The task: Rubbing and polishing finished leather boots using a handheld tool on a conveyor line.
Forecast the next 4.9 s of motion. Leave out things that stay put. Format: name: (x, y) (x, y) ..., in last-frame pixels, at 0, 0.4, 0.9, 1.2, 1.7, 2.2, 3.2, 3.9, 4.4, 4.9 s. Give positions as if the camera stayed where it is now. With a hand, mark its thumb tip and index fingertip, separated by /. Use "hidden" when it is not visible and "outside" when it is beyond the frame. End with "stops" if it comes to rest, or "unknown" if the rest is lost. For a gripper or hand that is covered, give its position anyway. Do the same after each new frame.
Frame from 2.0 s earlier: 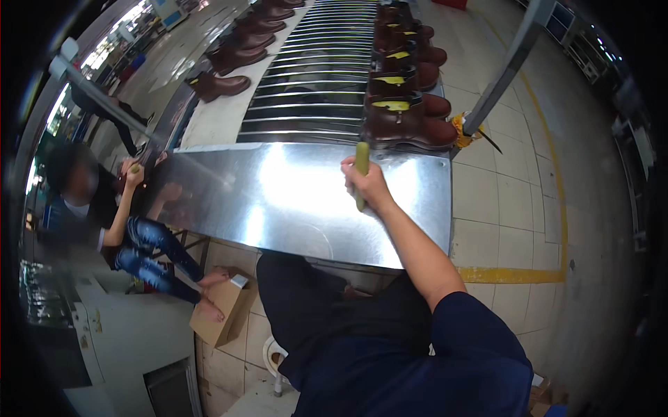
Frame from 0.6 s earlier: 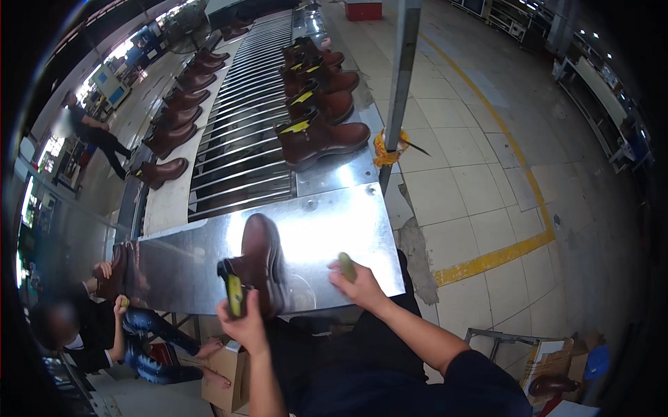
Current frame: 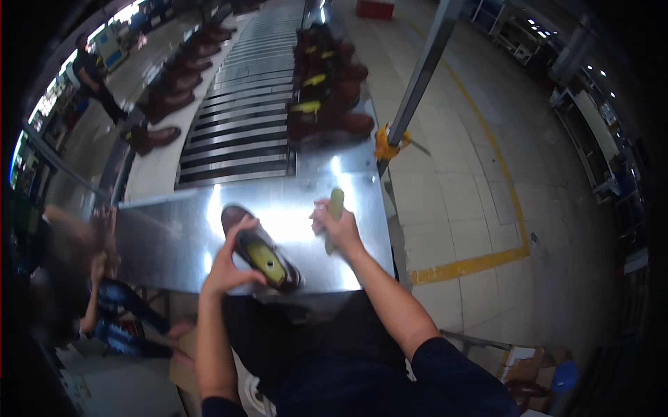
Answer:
olive-green rubbing tool: (334, 219) (334, 213) (327, 219) (295, 235) (272, 237) (293, 233) (295, 196) (374, 249) (384, 257) (361, 218)
brown leather ankle boot: (260, 250) (256, 289) (265, 314) (278, 320) (276, 316) (260, 306) (269, 265) (293, 230) (299, 224) (271, 244)
left hand: (268, 284)/(249, 224) (260, 304)/(242, 283) (254, 321)/(251, 307) (265, 327)/(262, 314) (264, 323)/(260, 306) (264, 328)/(242, 301) (254, 253)/(248, 248) (283, 203)/(251, 198) (238, 175)/(258, 169) (228, 255)/(230, 242)
right hand: (317, 211)/(315, 205) (317, 204)/(315, 200) (308, 210)/(307, 205) (281, 221)/(273, 230) (257, 239)/(261, 243) (278, 214)/(275, 225) (271, 187)/(269, 198) (371, 232)/(352, 237) (379, 239)/(372, 232) (345, 202)/(343, 196)

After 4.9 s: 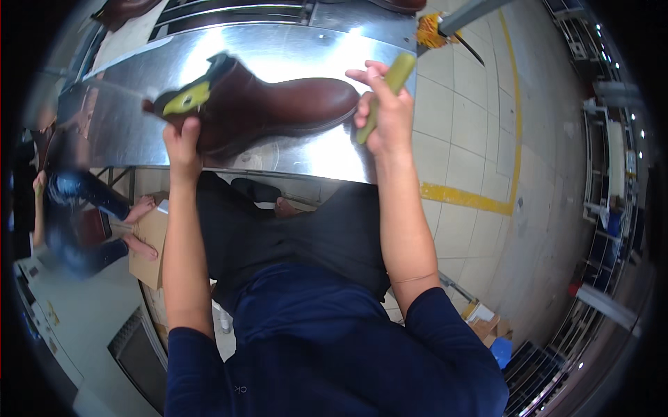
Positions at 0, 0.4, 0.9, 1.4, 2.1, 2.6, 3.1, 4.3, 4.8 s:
olive-green rubbing tool: (384, 99) (381, 86) (382, 76) (338, 40) (323, 46) (327, 49) (312, 45) (348, 117) (370, 119)
brown leather ankle boot: (250, 109) (244, 93) (248, 114) (102, 385) outside hidden hidden hidden hidden
brown leather ankle boot: (397, 4) (397, 4) (397, 4) (397, 4) (397, 4) (397, 4) (397, 4) (291, 91) (259, 125)
left hand: (187, 121)/(196, 105) (181, 92)/(198, 87) (222, 132)/(216, 113) (106, 396)/(107, 389) outside (117, 405)/outside (65, 146)/(59, 130) (267, 156)/(294, 67) (228, 175)/(207, 145)
right hand: (370, 70)/(366, 65) (371, 57)/(366, 53) (371, 44)/(367, 44) (321, 21)/(313, 31) (304, 28)/(301, 36) (314, 36)/(311, 36) (295, 47)/(299, 52) (324, 123)/(316, 103) (350, 100)/(343, 80)

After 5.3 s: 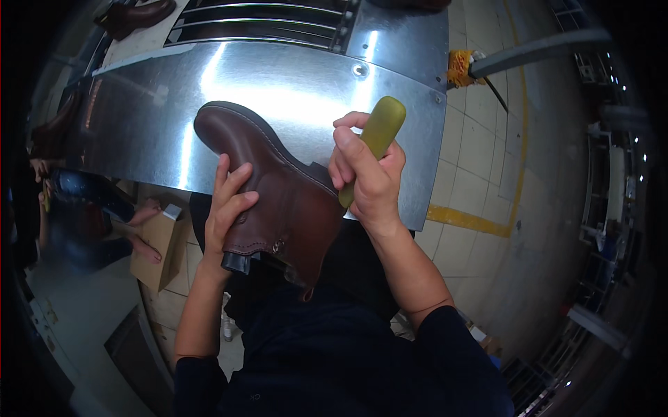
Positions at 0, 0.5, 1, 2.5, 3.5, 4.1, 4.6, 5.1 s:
olive-green rubbing tool: (373, 149) (281, 86) (383, 140) (314, 143) (342, 94) (411, 207) (413, 219) (397, 122)
brown leather ankle boot: (273, 198) (269, 197) (237, 229) (252, 240) (272, 170) (318, 137) (319, 122) (264, 171)
left hand: (270, 220)/(254, 195) (261, 214)/(261, 195) (237, 251)/(195, 237) (260, 265)/(233, 227) (254, 147)/(247, 139) (331, 87)/(303, 72) (266, 36)/(303, 27) (218, 209)/(191, 187)
right hand: (343, 132)/(336, 124) (248, 91)/(259, 89) (365, 120)/(356, 92) (295, 115)/(288, 128) (309, 71)/(301, 87) (413, 186)/(391, 203) (411, 200)/(397, 193) (386, 100)/(379, 101)

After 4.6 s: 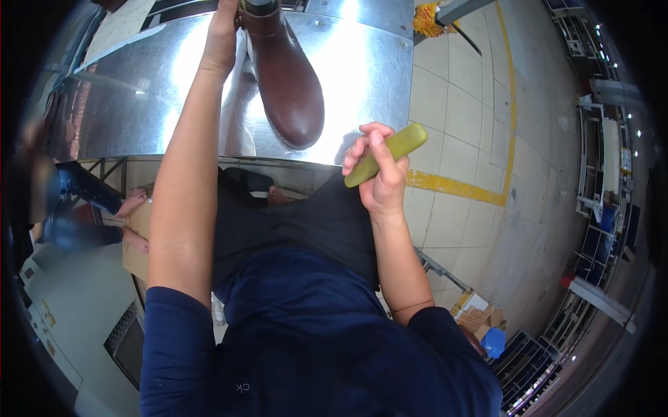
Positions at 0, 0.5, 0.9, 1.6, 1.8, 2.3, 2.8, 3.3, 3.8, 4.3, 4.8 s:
olive-green rubbing tool: (385, 154) (359, 62) (379, 35) (341, 6) (354, 16) (359, 74) (358, 40) (345, 32) (339, 34) (347, 29) (369, 32)
brown leather ankle boot: (284, 75) (228, 117) (232, 98) (237, 113) (236, 116) (249, 102) (192, 160) outside outside hidden hidden
left hand: outside (184, 164)/(159, 144) (206, 136)/(181, 109) (203, 167)/(191, 138) (207, 168)/(194, 141) (241, 155)/(230, 139) (187, 180)/(177, 164) outside outside outside unknown
right hand: (380, 132)/(365, 128) (345, 41)/(340, 46) (364, 10)/(357, 18) outside/(318, 8) outside/(330, 17) (361, 44)/(344, 63) (354, 18)/(347, 20) (328, 14)/(328, 16) (317, 19)/(347, 7) outside (350, 30)/(340, 21)

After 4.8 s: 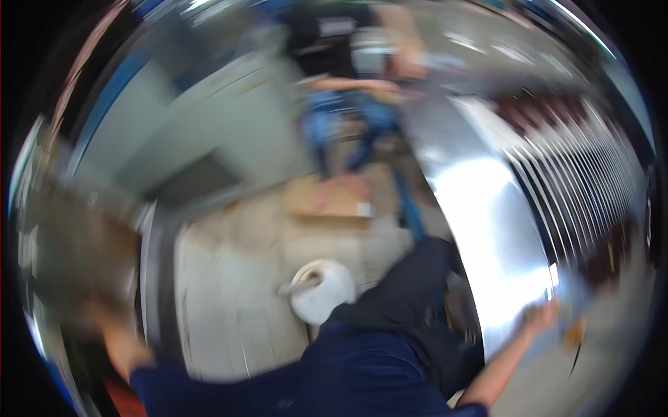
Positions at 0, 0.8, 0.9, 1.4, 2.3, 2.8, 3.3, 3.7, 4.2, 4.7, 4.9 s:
olive-green rubbing tool: (548, 311) (542, 288) (544, 285) (550, 299) (545, 306) (546, 306) (546, 308) (522, 301) (520, 291) stops
brown leather ankle boot: (594, 284) (594, 284) (594, 284) (593, 299) (540, 304) (503, 293) (454, 286) (450, 293) (444, 297) (460, 283) (458, 281)
left hand: (147, 150)/(113, 155) (531, 207)/(536, 191) (568, 237)/(575, 220) (576, 249)/(576, 233) (493, 287)/(526, 258) (474, 276)/(487, 263) (433, 293)/(438, 266) (437, 292)/(449, 280) (440, 290)/(452, 285) (439, 300)/(458, 272) (439, 296)/(455, 268)
right hand: (545, 301)/(547, 291) (544, 281)/(540, 283) (545, 281)/(541, 283) (555, 291)/(549, 288) (552, 292)/(545, 291) (551, 292)/(546, 291) (550, 293)/(548, 292) (536, 291)/(529, 283) (527, 280)/(520, 279) (535, 279)/(525, 284) (529, 278)/(520, 282)

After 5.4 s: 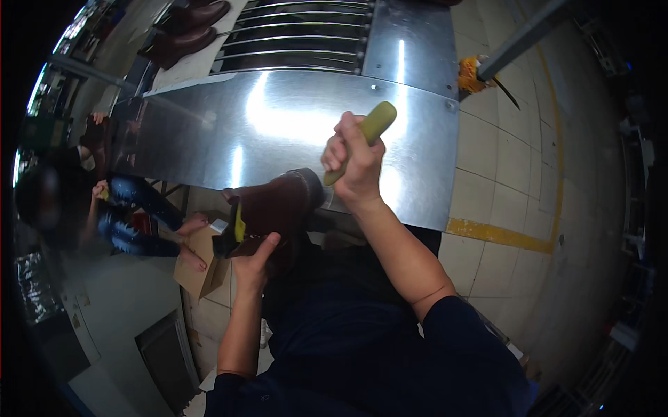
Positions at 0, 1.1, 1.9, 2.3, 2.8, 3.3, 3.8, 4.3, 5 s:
olive-green rubbing tool: (360, 142) (381, 76) (391, 106) (396, 121) (382, 68) (375, 65) (380, 93) (410, 116) (386, 80)
brown leather ankle boot: (269, 215) (336, 161) (332, 153) (334, 152) (333, 151) (332, 152) (332, 152) (343, 151) (352, 150)
left hand: (275, 235)/(255, 212) (309, 153)/(318, 150) (321, 157)/(324, 152) (323, 156)/(323, 150) (327, 154)/(326, 148) (328, 151)/(326, 146) (329, 152)/(326, 146) (345, 155)/(331, 139) (369, 169)/(335, 128)
right hand: (349, 116)/(344, 127) (369, 50)/(363, 58) (386, 81)/(375, 103) (385, 96)/(378, 120) (366, 47)/(371, 63) (354, 44)/(364, 62) (354, 75)/(361, 90) (402, 82)/(399, 87) (362, 64)/(367, 77)

